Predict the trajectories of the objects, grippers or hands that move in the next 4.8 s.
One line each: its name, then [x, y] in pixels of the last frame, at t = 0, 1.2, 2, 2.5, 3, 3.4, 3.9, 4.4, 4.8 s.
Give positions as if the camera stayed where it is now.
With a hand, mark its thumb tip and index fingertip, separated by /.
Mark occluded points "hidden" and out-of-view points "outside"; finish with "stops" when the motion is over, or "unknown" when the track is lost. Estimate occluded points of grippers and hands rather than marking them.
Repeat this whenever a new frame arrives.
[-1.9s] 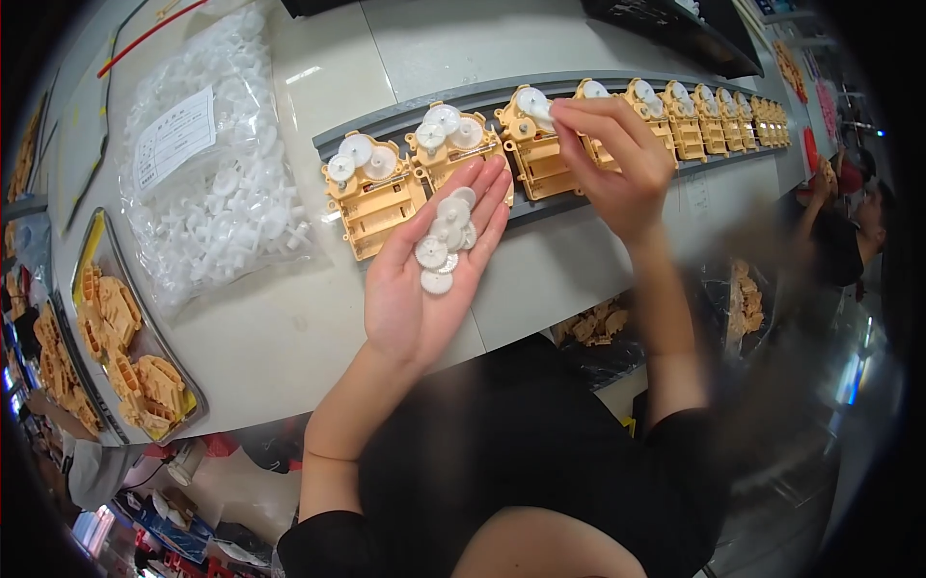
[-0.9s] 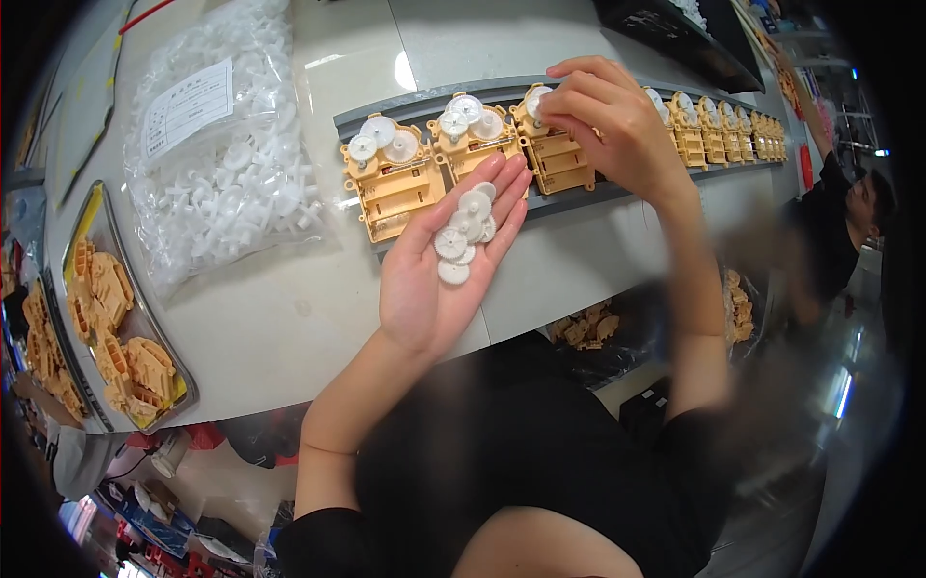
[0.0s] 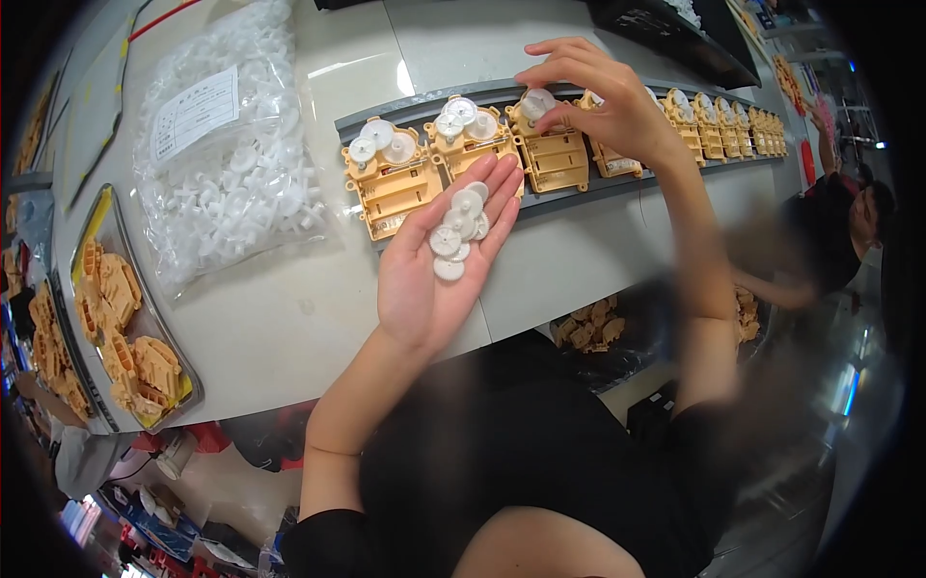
handful of white gears: hidden [461, 231] [529, 241] [550, 217] [560, 198] [560, 197] [565, 202] [570, 207] [573, 211]
white plastic gear: hidden hidden hidden hidden [584, 162] [622, 98] [598, 101] [598, 104] [586, 106]
right hand: [553, 106]/[531, 84] [552, 121]/[547, 83] [569, 203]/[558, 189] [578, 221]/[584, 175] [598, 202]/[596, 168] [628, 119]/[625, 98] [614, 123]/[608, 103] [613, 112]/[606, 86] [600, 103]/[601, 92]

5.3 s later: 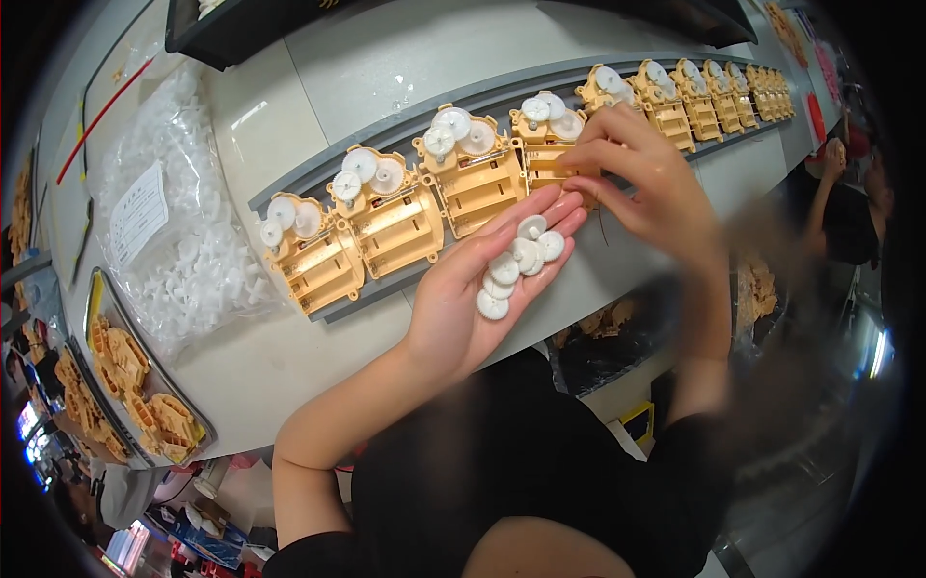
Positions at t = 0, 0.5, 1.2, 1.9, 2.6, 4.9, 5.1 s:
handful of white gears: [515, 267] [514, 284] hidden hidden hidden [516, 286] hidden
right hand: [582, 185]/[578, 163] [579, 162]/[582, 150] [574, 173]/[578, 163] [579, 153]/[581, 144] [561, 116]/[530, 104] [587, 159]/[591, 153] [586, 156]/[585, 152]

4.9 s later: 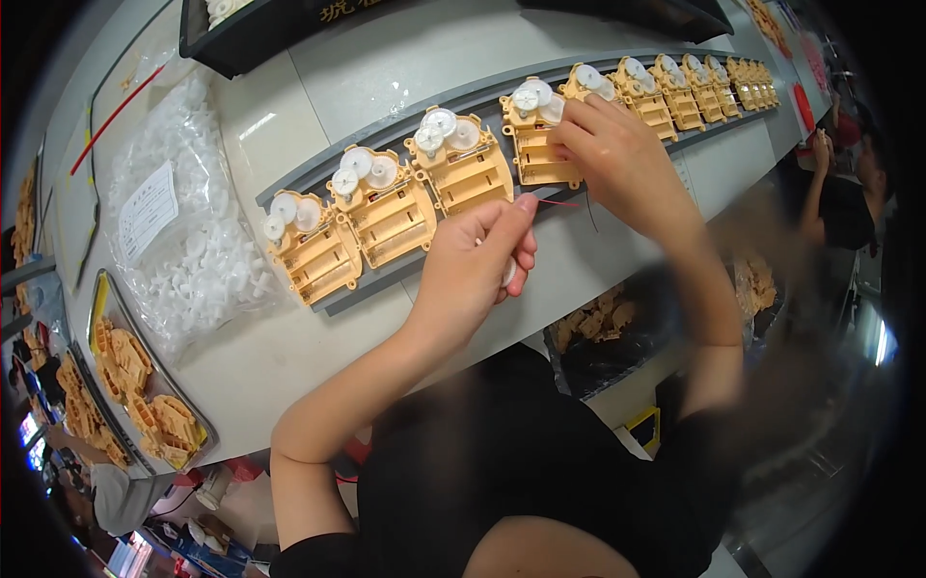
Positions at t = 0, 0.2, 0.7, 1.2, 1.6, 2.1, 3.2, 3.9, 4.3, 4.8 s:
handful of white gears: [508, 270] hidden hidden hidden [507, 201] [590, 198] hidden hidden hidden [602, 115]
white plastic gear: [525, 98] [513, 103] [504, 107] stops
white plastic gear: hidden hidden hidden hidden hidden [612, 157] [588, 83] [583, 85] [574, 87] [574, 87]
left hand: [523, 203]/[532, 247] [553, 218]/[552, 193] [524, 195]/[526, 186] [521, 199]/[528, 191] [490, 134]/[549, 143] [592, 128]/[627, 134] [598, 155]/[599, 149] [594, 145]/[596, 139] [583, 147]/[585, 141] [602, 68]/[639, 96]
right hand: [568, 150]/[571, 144] [568, 148]/[566, 144] [566, 126]/[559, 112] [524, 115]/[497, 87] [586, 210]/[593, 165] [638, 185]/[640, 155] [600, 96]/[602, 87] [600, 96]/[598, 78] [588, 82]/[572, 60] [670, 108]/[675, 68]

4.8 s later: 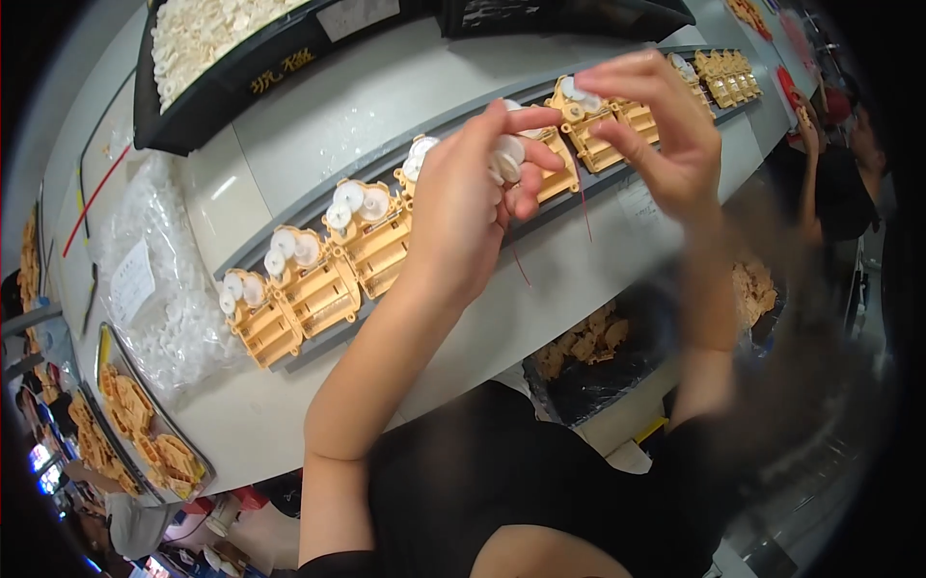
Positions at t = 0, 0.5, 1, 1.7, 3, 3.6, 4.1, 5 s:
handful of white gears: [505, 160] [555, 192] [561, 190] hidden hidden hidden hidden [590, 165]
white plastic gear: hidden [588, 158] [601, 131] [574, 89] [562, 96] stops
left hand: [496, 107]/[552, 127] [550, 112]/[596, 119] [572, 119]/[605, 124] [615, 186]/[606, 168] [584, 158]/[587, 148] [571, 156]/[571, 143] [562, 155]/[563, 149] [580, 93]/[636, 106]
right hand: [593, 134]/[588, 84] [602, 173]/[602, 159] [618, 143]/[613, 127] [596, 100]/[596, 89] [589, 101]/[580, 88] [576, 90]/[557, 78] [574, 111]/[556, 91] [635, 166]/[637, 145]

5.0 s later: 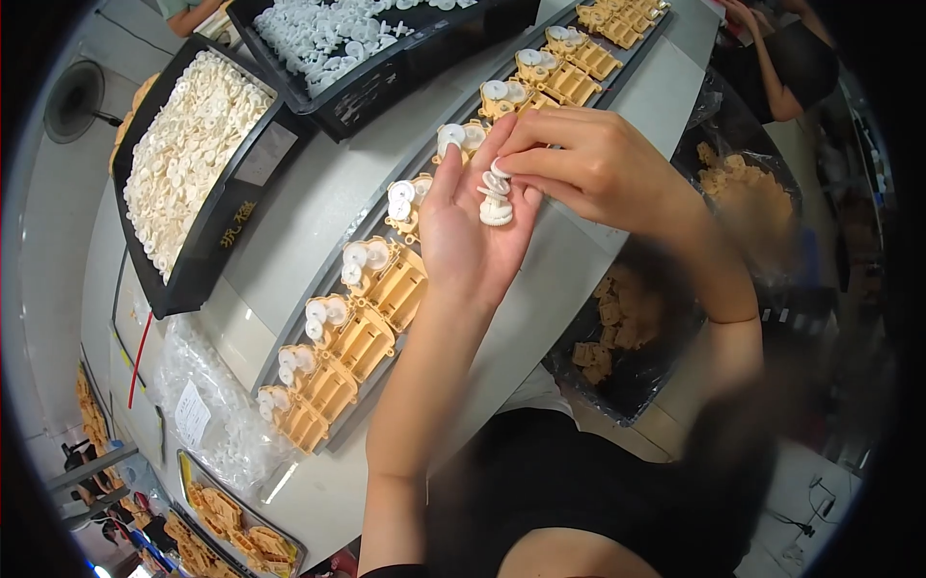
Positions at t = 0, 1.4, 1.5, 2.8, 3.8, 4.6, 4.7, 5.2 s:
handful of white gears: [495, 199] hidden hidden [550, 151] hidden hidden hidden hidden
white plastic gear: [501, 168] [498, 95] stops
white plastic gear: hidden hidden hidden [544, 126] [541, 62] [542, 58] [539, 57] [534, 57]
left hand: [452, 142]/[516, 117] [555, 157]/[554, 147] [558, 156]/[557, 147] [493, 97]/[553, 75] [604, 142]/[588, 143] [579, 127]/[582, 122] [578, 125]/[581, 120] [576, 122]/[577, 116]
right hand: [529, 182]/[515, 165] [523, 90]/[503, 81] [517, 90]/[504, 81] [573, 141]/[557, 121] [551, 59]/[547, 51] stops

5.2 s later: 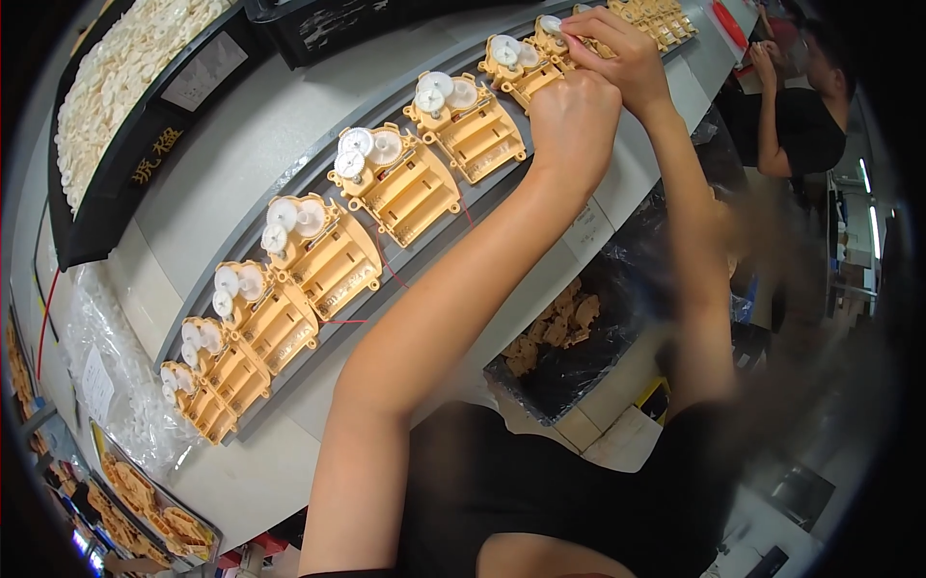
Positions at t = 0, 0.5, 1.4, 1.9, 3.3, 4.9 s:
left hand: [579, 110]/[583, 104] [581, 111]/[583, 106] [586, 108]/[590, 106] [588, 97]/[583, 98] [621, 91]/[623, 90] [575, 21]/[540, 25]
right hand: [574, 41]/[577, 30] [571, 39]/[565, 28] [572, 36]/[558, 18] [577, 28]/[565, 6] [601, 16]/[601, 10] [669, 33]/[664, 24]

